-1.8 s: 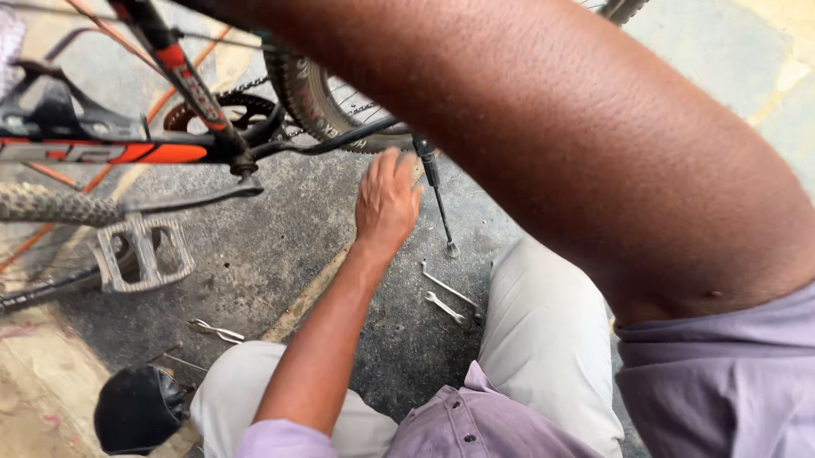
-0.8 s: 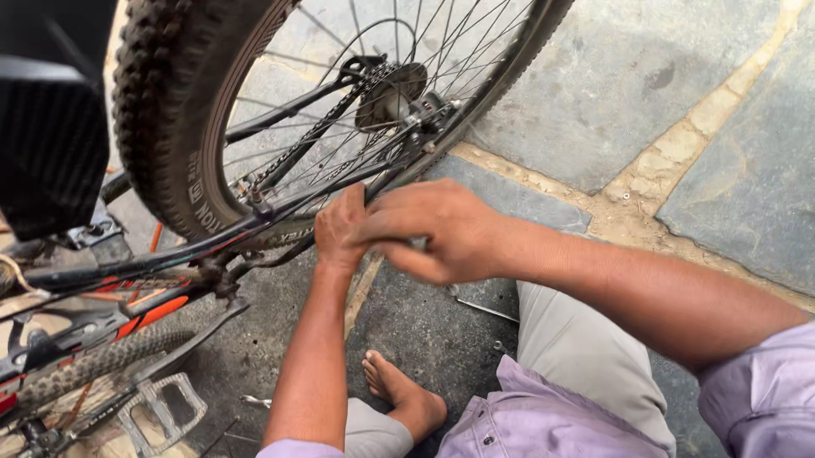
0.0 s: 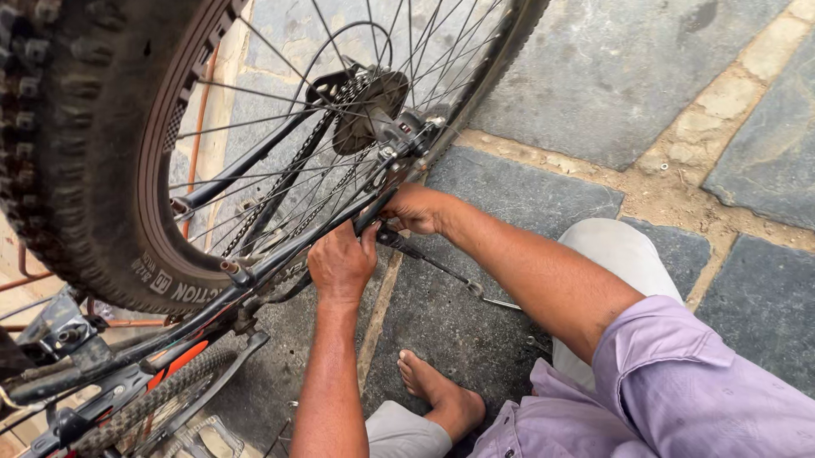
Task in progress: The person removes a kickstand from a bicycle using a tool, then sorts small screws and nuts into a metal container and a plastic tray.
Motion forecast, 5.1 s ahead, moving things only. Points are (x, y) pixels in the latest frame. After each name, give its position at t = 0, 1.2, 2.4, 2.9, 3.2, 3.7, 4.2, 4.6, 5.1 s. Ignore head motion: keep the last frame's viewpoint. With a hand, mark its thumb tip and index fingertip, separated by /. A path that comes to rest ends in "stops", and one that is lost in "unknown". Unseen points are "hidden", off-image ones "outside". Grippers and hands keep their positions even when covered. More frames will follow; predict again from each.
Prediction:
small open-end wrench: (537, 345) (537, 345) (537, 345) (537, 345) (510, 328) (465, 301) (414, 292) (419, 315) (418, 317)
left hand: (373, 225)/(344, 212) (375, 220)/(339, 199) (366, 202)/(341, 206) (353, 192)/(340, 206) (353, 191)/(339, 203) (360, 198)/(333, 197) (362, 198)/(336, 202) (358, 193)/(333, 196) (352, 191)/(328, 187)
right hand: (365, 210)/(365, 208) (360, 202)/(359, 200) (500, 286)/(502, 274) (487, 293)/(497, 287) (502, 323)/(492, 311) (486, 296)/(487, 293) (419, 278)/(398, 274) (412, 302)/(406, 298) (421, 274)/(398, 280)

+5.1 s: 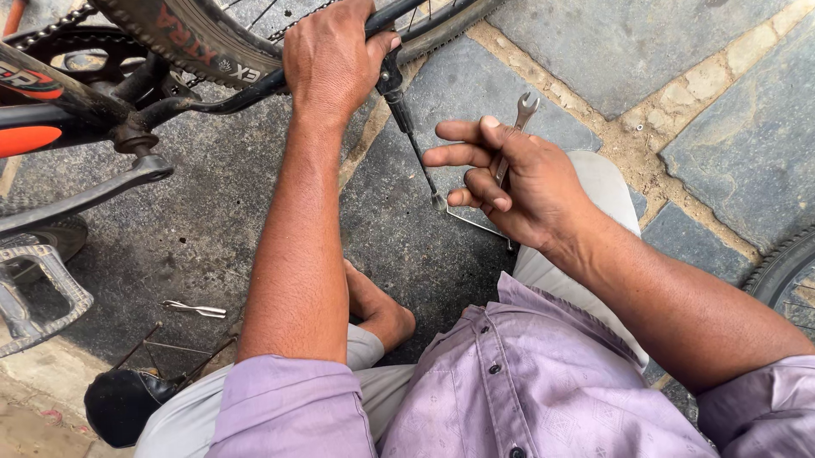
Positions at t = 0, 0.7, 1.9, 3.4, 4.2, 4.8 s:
small open-end wrench: (511, 140) (442, 78) (397, 29) hidden (380, 22) (417, 41)
left hand: (396, 36)/(370, 17) (388, 52)/(366, 17) (382, 45)/(361, 17) (371, 39)/(353, 19) (369, 35)/(351, 24) (370, 37)/(360, 10)
right hand: (490, 123)/(447, 135) (456, 86)/(453, 85) (424, 26)/(425, 25) (399, 28)/(406, 26) (403, 11)/(415, 9) (433, 48)/(452, 48)

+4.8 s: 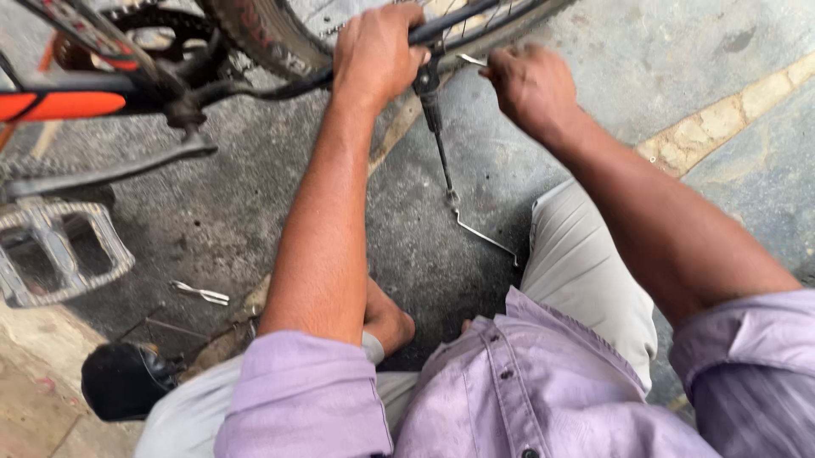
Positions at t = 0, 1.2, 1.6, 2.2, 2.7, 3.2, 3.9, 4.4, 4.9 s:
long offset ring spanner: (486, 238) (486, 238) (486, 238) (486, 238) (495, 233) (539, 62) (515, 61) (531, 58) (523, 53)
left hand: (427, 53)/(421, 27) (436, 73)/(442, 41) (436, 72)/(441, 39) (430, 75)/(437, 38) (428, 73)/(440, 40) (438, 86)/(434, 40) (438, 66)/(433, 37) (438, 83)/(431, 44) (435, 69)/(431, 46)
right hand: (483, 70)/(501, 71) (441, 69)/(432, 57) (451, 70)/(442, 63) (489, 155)/(485, 154) (478, 223)/(479, 222) (492, 81)/(487, 74) (477, 79)/(478, 67) (492, 72)/(485, 68) (478, 76)/(496, 63)

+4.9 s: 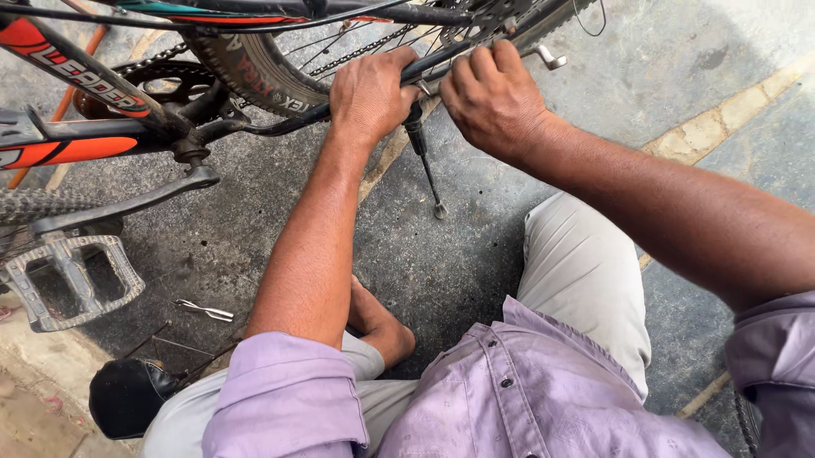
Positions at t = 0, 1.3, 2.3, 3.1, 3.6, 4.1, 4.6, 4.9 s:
long offset ring spanner: (492, 71) (508, 66) (474, 91) (469, 76) (479, 71) stops
left hand: (418, 85)/(413, 64) (426, 86)/(410, 65) (429, 92)/(407, 70) (428, 93)/(408, 77) (427, 94)/(407, 78) (429, 97)/(407, 80) (428, 100)/(406, 84) (425, 103)/(403, 82)
right hand: (456, 92)/(472, 79) (469, 91)/(474, 83) (453, 103)/(473, 98) (491, 81)/(525, 83) (485, 85)/(539, 78) (492, 83)/(529, 76) (485, 89)/(514, 84) (487, 98)/(518, 88)

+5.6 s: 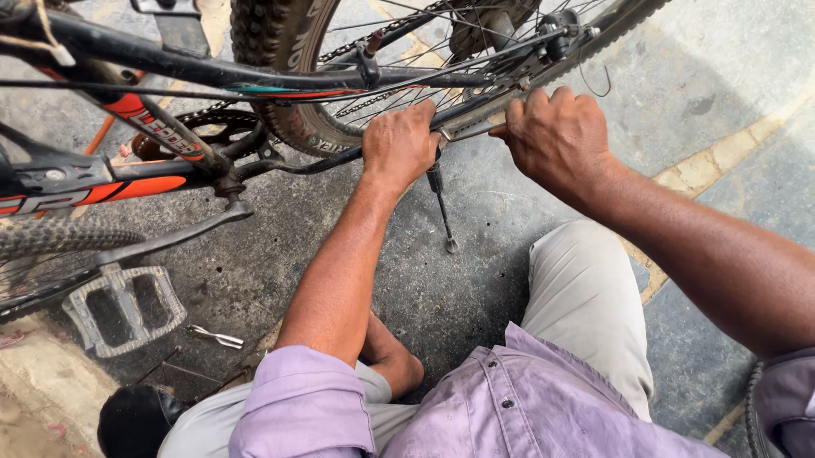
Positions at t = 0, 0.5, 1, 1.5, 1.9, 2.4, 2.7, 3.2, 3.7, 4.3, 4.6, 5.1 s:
long offset ring spanner: (494, 130) (498, 125) (497, 127) (468, 135) (491, 129) (488, 134) (500, 147) (436, 151) (446, 142) (469, 129) (479, 131) (486, 131)
right hand: (496, 134)/(535, 130) (503, 127)/(534, 124) (498, 130)/(523, 126) (502, 141)/(518, 145) (496, 133)/(535, 128) (494, 141)/(514, 136) (501, 151)/(522, 150) (479, 163)/(487, 164) (493, 146)/(507, 153) (483, 136)/(522, 137) (491, 136)/(533, 133) (495, 141)/(537, 137)

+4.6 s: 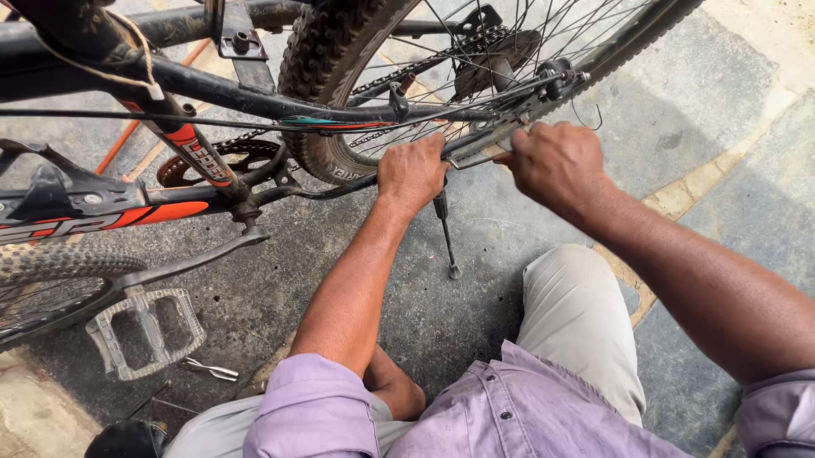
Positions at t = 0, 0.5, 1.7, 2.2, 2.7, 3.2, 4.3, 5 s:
long offset ring spanner: (493, 159) (499, 159) (495, 185) (511, 179) (510, 251) (512, 275) stops
left hand: (449, 166)/(435, 155) (450, 166)/(436, 155) (453, 166)/(439, 153) (456, 183)/(439, 151) (450, 179)/(443, 149) (444, 193)/(435, 161) (446, 187)/(423, 163) (442, 151)/(428, 146)
right hand: (499, 163)/(536, 161) (502, 167)/(539, 165) (496, 175)/(514, 178) (509, 184)/(532, 180) (514, 250)/(533, 251) (553, 134)/(569, 128) (504, 252)/(511, 241) (500, 261)/(507, 249)

